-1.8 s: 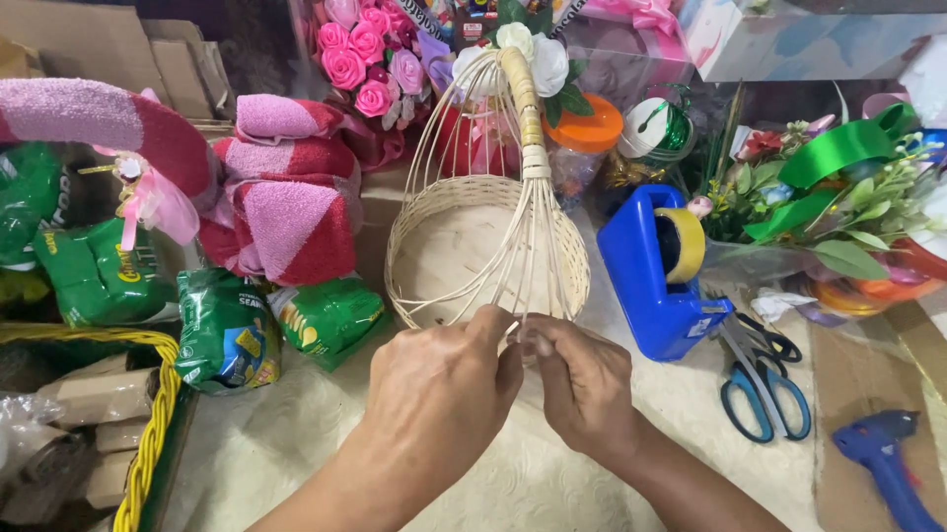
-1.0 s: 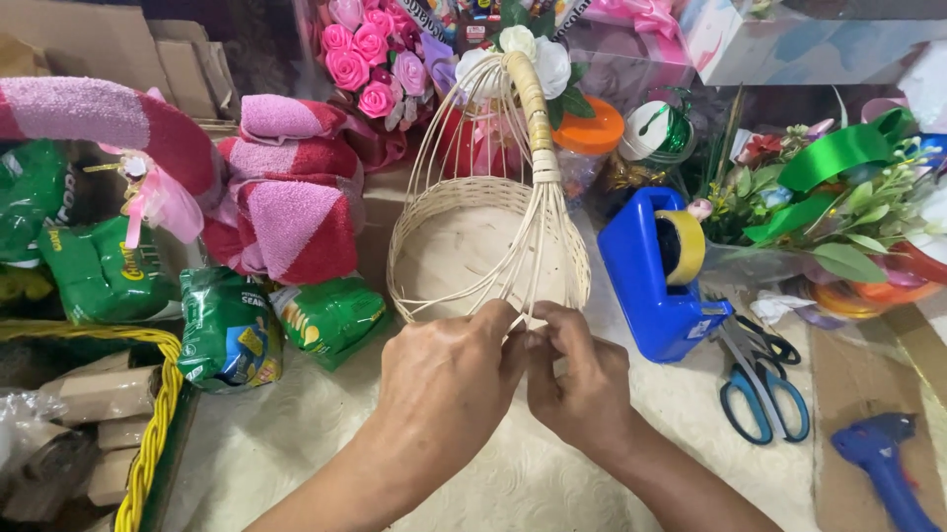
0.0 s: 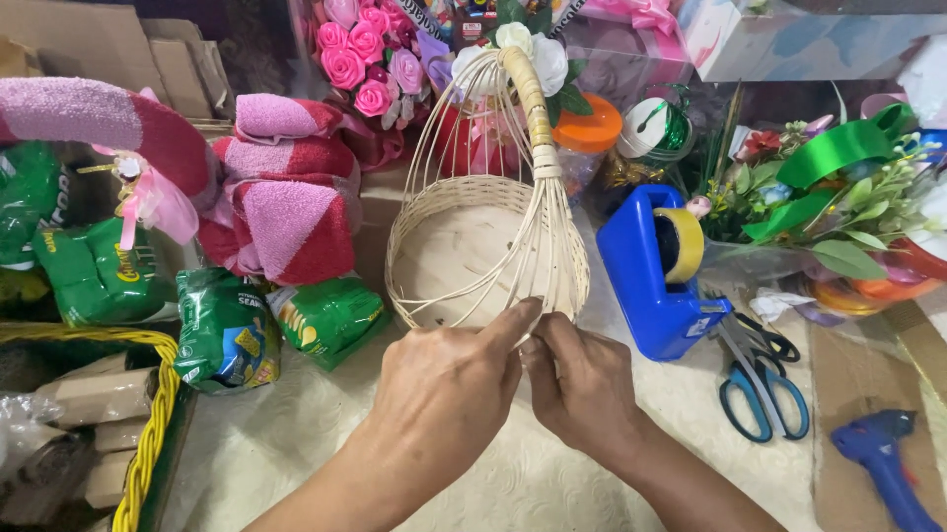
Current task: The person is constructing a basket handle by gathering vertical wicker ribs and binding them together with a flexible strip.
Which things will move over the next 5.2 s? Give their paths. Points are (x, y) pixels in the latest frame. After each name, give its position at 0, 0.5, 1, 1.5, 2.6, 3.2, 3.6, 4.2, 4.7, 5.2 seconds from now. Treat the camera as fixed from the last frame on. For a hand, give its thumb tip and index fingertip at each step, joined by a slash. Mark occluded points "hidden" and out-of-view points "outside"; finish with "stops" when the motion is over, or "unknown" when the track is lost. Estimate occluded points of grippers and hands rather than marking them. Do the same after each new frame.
short thin wicker strip: (524, 338) (519, 353) (523, 351) (526, 350) hidden (522, 321) (519, 322) (537, 344) (525, 342) (425, 320)
left hand: (508, 357)/(532, 305) (475, 360)/(496, 339) (478, 367)/(494, 356) (517, 365)/(498, 359) (508, 332)/(490, 337) (515, 341)/(514, 316) (522, 334)/(486, 345) (508, 354)/(505, 364) (523, 348)/(513, 338) (442, 355)/(456, 307)
right hand: (538, 341)/(536, 340) (542, 342)/(537, 344) (543, 348)/(522, 340) (529, 366)/(517, 339) (553, 348)/(547, 351) (536, 347)/(525, 349) (539, 347)/(530, 336) (555, 350)/(540, 339) (549, 346)/(543, 343) (532, 335)/(535, 349)

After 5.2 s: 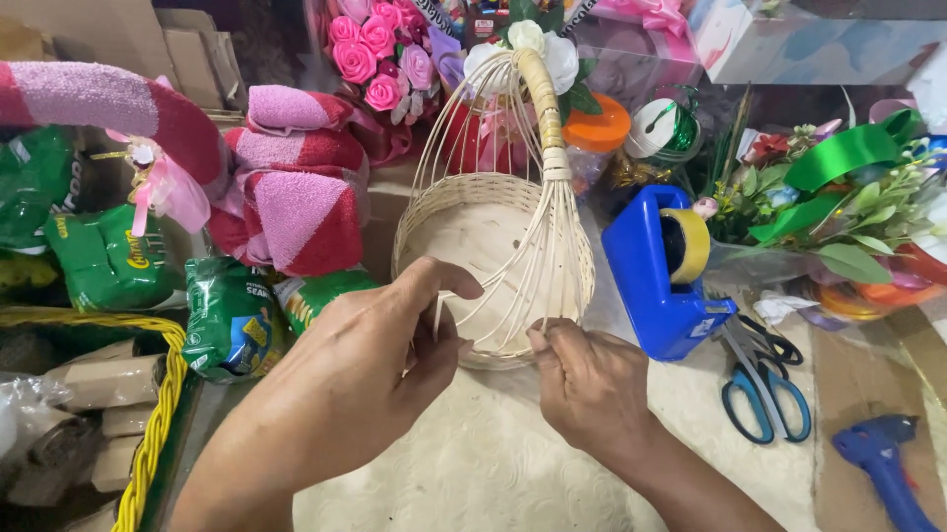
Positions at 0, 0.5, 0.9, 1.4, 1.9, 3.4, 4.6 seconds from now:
short thin wicker strip: (438, 315) (478, 345) (490, 357) (488, 363) (494, 387) (553, 368) (552, 370)
left hand: (453, 350)/(469, 302) (474, 362)/(494, 366) (500, 372)/(516, 369) (493, 376)/(514, 360) (496, 374)/(495, 356) (490, 363)/(487, 345) (493, 372)/(496, 356)
right hand: (540, 333)/(543, 347) (545, 329)/(548, 333) (583, 369)/(575, 376) (510, 396)/(497, 390) (499, 404)/(493, 398) (529, 372)/(529, 366) (527, 368)/(526, 360)

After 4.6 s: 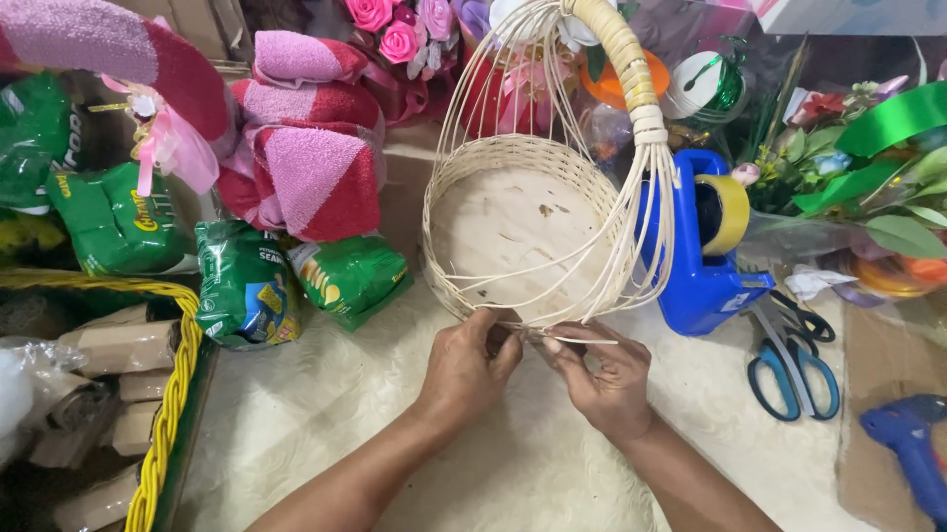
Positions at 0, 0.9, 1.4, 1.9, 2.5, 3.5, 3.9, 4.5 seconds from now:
short thin wicker strip: (577, 340) (583, 346) (583, 342) (588, 340) (587, 350) (583, 348) (577, 346) (552, 364)
left hand: (513, 341)/(516, 325) (517, 346)/(524, 329) (515, 348)/(523, 333) (530, 347)/(526, 326) (518, 356)/(527, 324) (513, 360)/(527, 327) stops
right hand: (550, 338)/(550, 330) (555, 342)/(554, 331) (557, 339)/(550, 330) (560, 338)/(557, 331) (559, 340)/(556, 332) (555, 339)/(553, 332) (551, 337)/(548, 329) (545, 349)/(534, 343)

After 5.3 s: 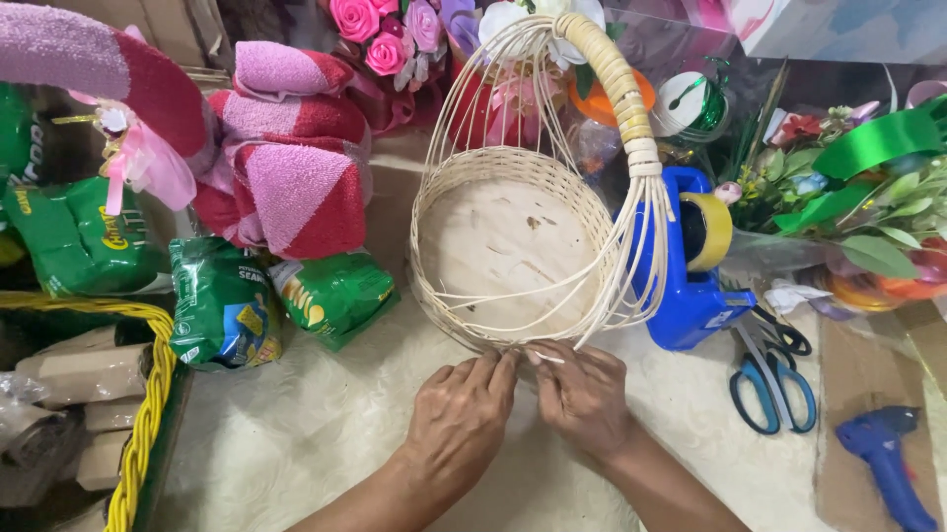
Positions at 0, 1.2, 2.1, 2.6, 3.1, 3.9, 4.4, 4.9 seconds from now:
short thin wicker strip: (545, 356) (539, 351) hidden hidden hidden hidden (613, 383) (644, 411)
left hand: (498, 381)/(513, 349) (504, 370)/(492, 384) (597, 346)/(574, 334) (587, 345)/(566, 327) (543, 354)/(553, 323) (567, 351)/(564, 323) (561, 369)/(566, 315) (538, 347)/(525, 297)
right hand: (547, 356)/(529, 348) (534, 355)/(519, 348) (547, 358)/(552, 355) (553, 357)/(552, 386) (547, 361)/(543, 369) (551, 360)/(547, 375) (559, 369)/(554, 383) (555, 364)/(537, 357)

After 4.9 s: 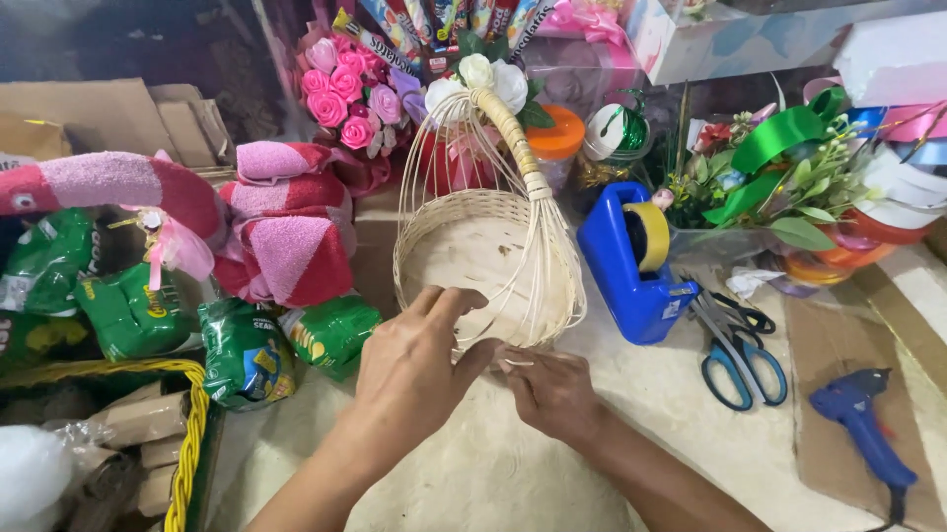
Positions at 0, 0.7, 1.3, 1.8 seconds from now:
short thin wicker strip: (515, 362) (528, 369) (660, 319) (658, 335)
left hand: (492, 346)/(477, 308) (471, 366)/(449, 342) (490, 350)/(457, 305) (532, 315)/(555, 279)
right hand: (520, 364)/(505, 360) (511, 372)/(497, 366) (657, 368)/(676, 379) (742, 372)/(745, 360)

